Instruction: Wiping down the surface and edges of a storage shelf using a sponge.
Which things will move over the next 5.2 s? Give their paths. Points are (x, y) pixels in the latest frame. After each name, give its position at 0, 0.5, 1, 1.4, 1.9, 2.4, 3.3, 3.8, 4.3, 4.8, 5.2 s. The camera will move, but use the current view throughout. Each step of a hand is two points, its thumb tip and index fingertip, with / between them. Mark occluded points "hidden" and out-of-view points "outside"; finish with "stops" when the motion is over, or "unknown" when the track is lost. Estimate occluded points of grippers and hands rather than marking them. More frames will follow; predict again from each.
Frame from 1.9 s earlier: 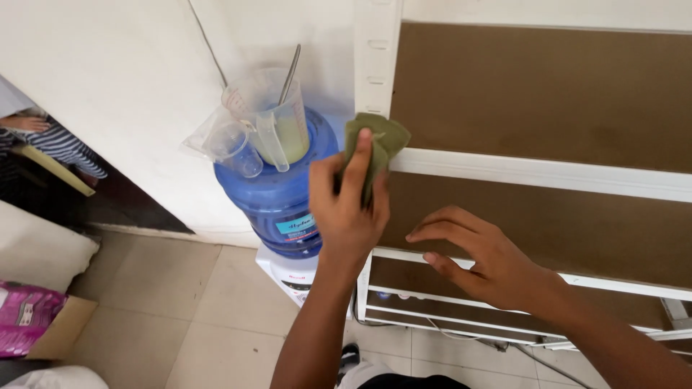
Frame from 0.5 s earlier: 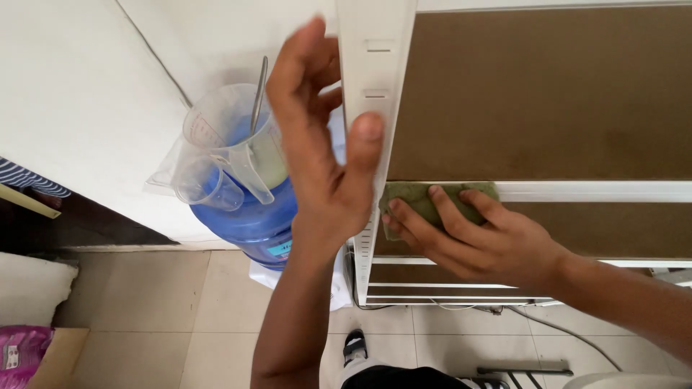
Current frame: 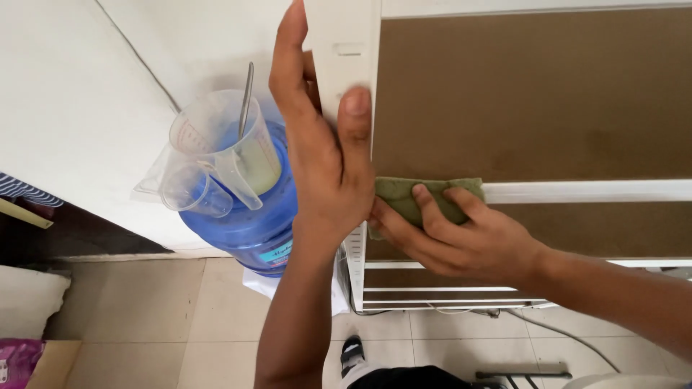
green sponge: (427, 203) (501, 202) (443, 212) (507, 207) (619, 214) (516, 208) (557, 217) (645, 221) (643, 238) (667, 237) outside
left hand: (359, 95)/(296, 22) (356, 91)/(304, 22) (367, 112)/(310, 39) (368, 102)/(304, 31) (371, 101)/(329, 23) (361, 94)/(327, 13) (577, 135)/(621, 109) (598, 130)/(575, 123) (598, 138)/(579, 129) (609, 148)/(586, 132) (610, 153)/(586, 133)
right hand: (415, 215)/(377, 209) (508, 204)/(447, 213) (426, 233)/(391, 218) (520, 206)/(460, 223) (596, 249)/(565, 229) (527, 198)/(470, 209) (533, 241)/(505, 235) (615, 223)/(588, 225) (593, 260)/(584, 264) (644, 237)/(613, 238) (691, 258)/outside

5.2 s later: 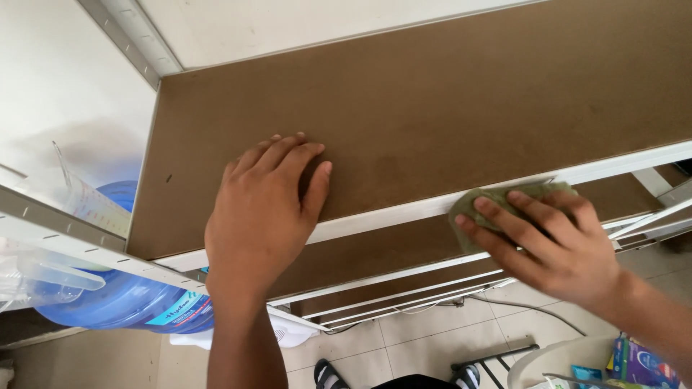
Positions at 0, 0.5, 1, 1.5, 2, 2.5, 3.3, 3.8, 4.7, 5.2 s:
green sponge: (510, 214) (450, 210) (550, 181) (507, 198) (534, 192) (603, 174) (590, 182) outside outside (562, 201)
left hand: (324, 168)/(315, 151) (328, 167)/(322, 155) (331, 161)/(328, 150) (418, 141)/(408, 124) (438, 160)/(420, 127) (438, 164)/(420, 137) (442, 168)/(424, 139) (437, 170)/(432, 144) (391, 162)/(381, 163) (446, 156)/(431, 141)
right hand: (481, 233)/(466, 219) (427, 217)/(398, 220) (517, 177)/(504, 185) (480, 203)/(457, 211) (503, 189)/(489, 197) (570, 171)/(564, 179) (556, 178)/(541, 183) (662, 146)/(641, 159) outside (541, 223)/(529, 223)

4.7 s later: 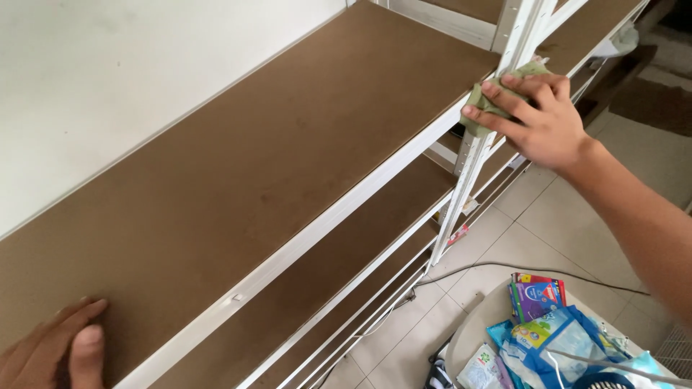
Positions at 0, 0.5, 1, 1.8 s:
green sponge: (504, 97) (284, 297) (324, 276) (502, 145)
left hand: (91, 321)/(96, 318) (99, 321)/(83, 304) (42, 377)/(21, 361) (86, 358)/(80, 334)
right hand: (486, 121)/(465, 105) (277, 327)/(238, 352) (315, 274)/(274, 306) (478, 142)/(464, 155)

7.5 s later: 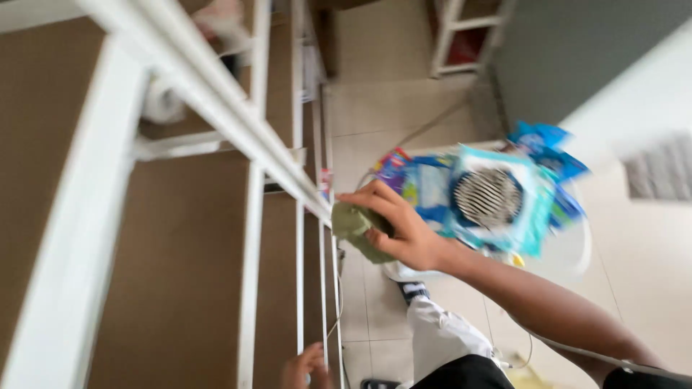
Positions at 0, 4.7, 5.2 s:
green sponge: (362, 228) outside outside
right hand: (369, 236)/(338, 201) (53, 317)/outside outside

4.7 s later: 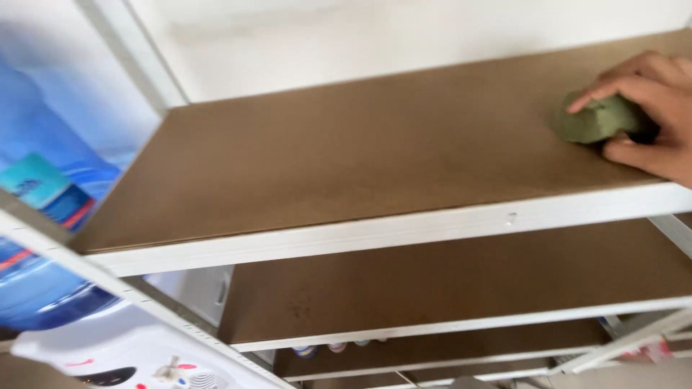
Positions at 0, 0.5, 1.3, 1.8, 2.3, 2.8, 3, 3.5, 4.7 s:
green sponge: (601, 117) (409, 187) (217, 183) (210, 139) (205, 146) (189, 173) (171, 190) hidden outside
right hand: (611, 153)/(582, 111) (432, 204)/(379, 163) (228, 208)/(197, 152) (226, 150)/(195, 114) (211, 153)/(202, 136) (193, 176)/(192, 166) (183, 195)/(176, 186) (164, 247)/(150, 248) outside

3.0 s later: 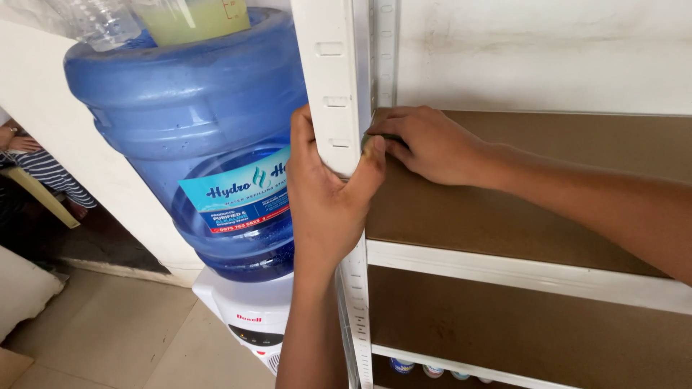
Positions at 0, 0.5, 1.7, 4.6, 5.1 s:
green sponge: (373, 140) hidden outside (496, 160) (428, 274)
left hand: (376, 151)/(344, 110) (372, 142)/(342, 106) (370, 23)/outside (463, 198)/(477, 142) (410, 318)/(384, 270)
right hand: (388, 148)/(374, 138) (390, 190)/(370, 188) (528, 376)/outside unknown

